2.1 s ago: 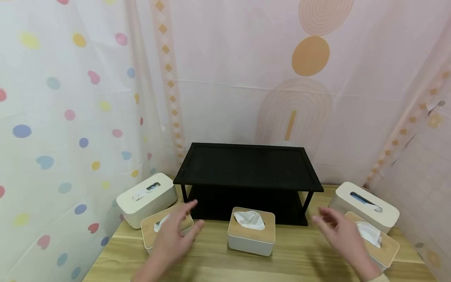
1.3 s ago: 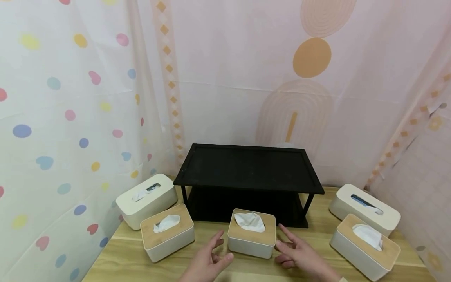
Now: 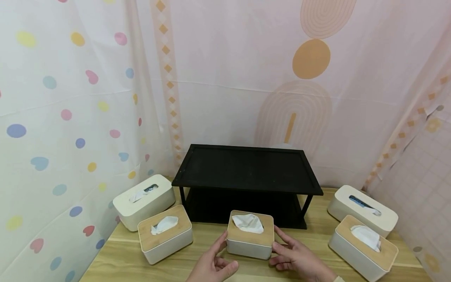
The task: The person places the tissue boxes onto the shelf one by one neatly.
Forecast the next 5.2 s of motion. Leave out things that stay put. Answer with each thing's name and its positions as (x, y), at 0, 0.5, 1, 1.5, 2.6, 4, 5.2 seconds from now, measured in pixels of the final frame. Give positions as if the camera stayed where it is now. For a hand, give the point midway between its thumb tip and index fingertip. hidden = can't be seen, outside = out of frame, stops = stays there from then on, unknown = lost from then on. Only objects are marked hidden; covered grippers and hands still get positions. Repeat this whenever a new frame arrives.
white tissue box with wooden lid: (250, 233) (249, 232) (246, 229) (241, 226) (233, 216) (224, 212) (216, 207)
left hand: (222, 242) (221, 243) (219, 240) (214, 237) (209, 228) (205, 221) (201, 218)
right hand: (263, 232) (261, 232) (258, 229) (253, 225) (242, 215) (232, 210) (225, 205)

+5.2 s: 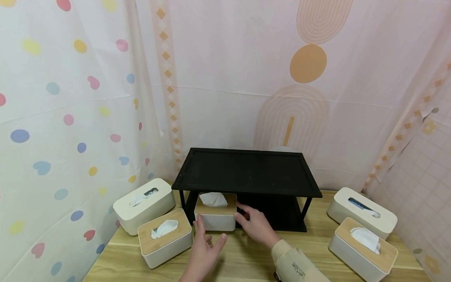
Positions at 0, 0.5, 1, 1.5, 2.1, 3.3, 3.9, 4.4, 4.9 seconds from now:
white tissue box with wooden lid: (216, 210) (210, 208) (208, 206) stops
left hand: (201, 221) (200, 217) (198, 215) (197, 213) (198, 213) (205, 223) (183, 224) (144, 228) (142, 233)
right hand: (225, 207) (219, 205) (217, 202) (215, 200) (214, 200) (218, 209) (210, 216) (196, 220) (186, 227)

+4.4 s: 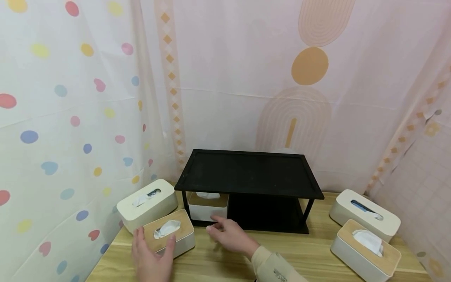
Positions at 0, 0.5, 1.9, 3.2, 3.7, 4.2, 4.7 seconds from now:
white tissue box with wooden lid: (168, 237) (168, 237) (222, 240) (249, 239) (250, 237) (250, 232) (251, 229)
left hand: (147, 228) (145, 233) (194, 239) (217, 238) (218, 237) (219, 231) (220, 228)
right hand: (199, 221) (188, 228) (234, 234) (263, 238) (263, 237) (263, 233) (262, 231)

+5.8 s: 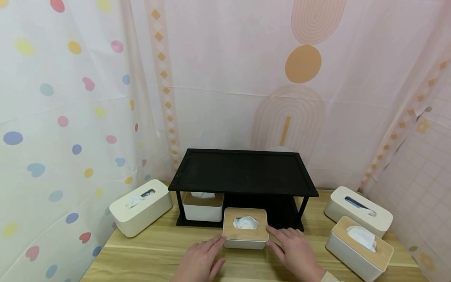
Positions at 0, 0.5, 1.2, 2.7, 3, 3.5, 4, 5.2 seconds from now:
white tissue box with wooden lid: (245, 228) (245, 226) (245, 223) (245, 214) (245, 213) (244, 211) (244, 209) (243, 207)
left hand: (217, 248) (217, 248) (217, 246) (218, 235) (219, 232) (219, 228) (219, 225) (221, 222)
right hand: (255, 233) (255, 233) (254, 228) (252, 220) (252, 218) (251, 216) (250, 212) (249, 209)

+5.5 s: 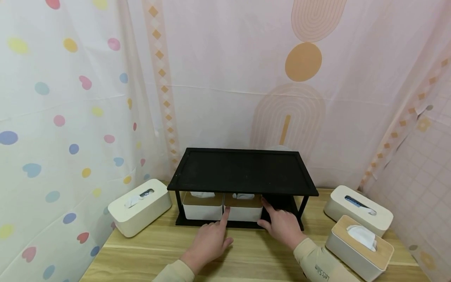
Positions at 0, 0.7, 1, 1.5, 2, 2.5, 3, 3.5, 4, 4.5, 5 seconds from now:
white tissue box with wooden lid: (359, 246) (359, 246) (359, 246) (359, 246) (359, 246) (359, 246) (359, 246) (358, 247) (357, 246) (341, 246) (316, 244)
left hand: (221, 222) (221, 222) (221, 227) (218, 246) (211, 264) (225, 263) (233, 265) (235, 264) (248, 262) stops
right hand: (249, 209) (249, 212) (251, 215) (253, 232) (267, 258) (312, 242) (348, 239) (351, 239) (352, 241) (338, 239) (312, 237)

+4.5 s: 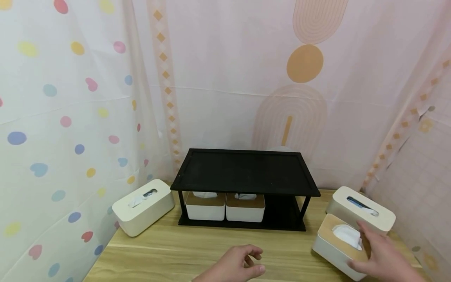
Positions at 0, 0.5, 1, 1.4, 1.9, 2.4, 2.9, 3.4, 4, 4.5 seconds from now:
white tissue box with wooden lid: (342, 246) (317, 244) (287, 245) (273, 246) stops
left hand: (252, 259) (252, 260) (251, 253) (245, 251) (242, 252) (243, 249) (240, 241) stops
right hand: (340, 240) (314, 238) (283, 238) (268, 239) (264, 238) (271, 234) (284, 236) (285, 240) stops

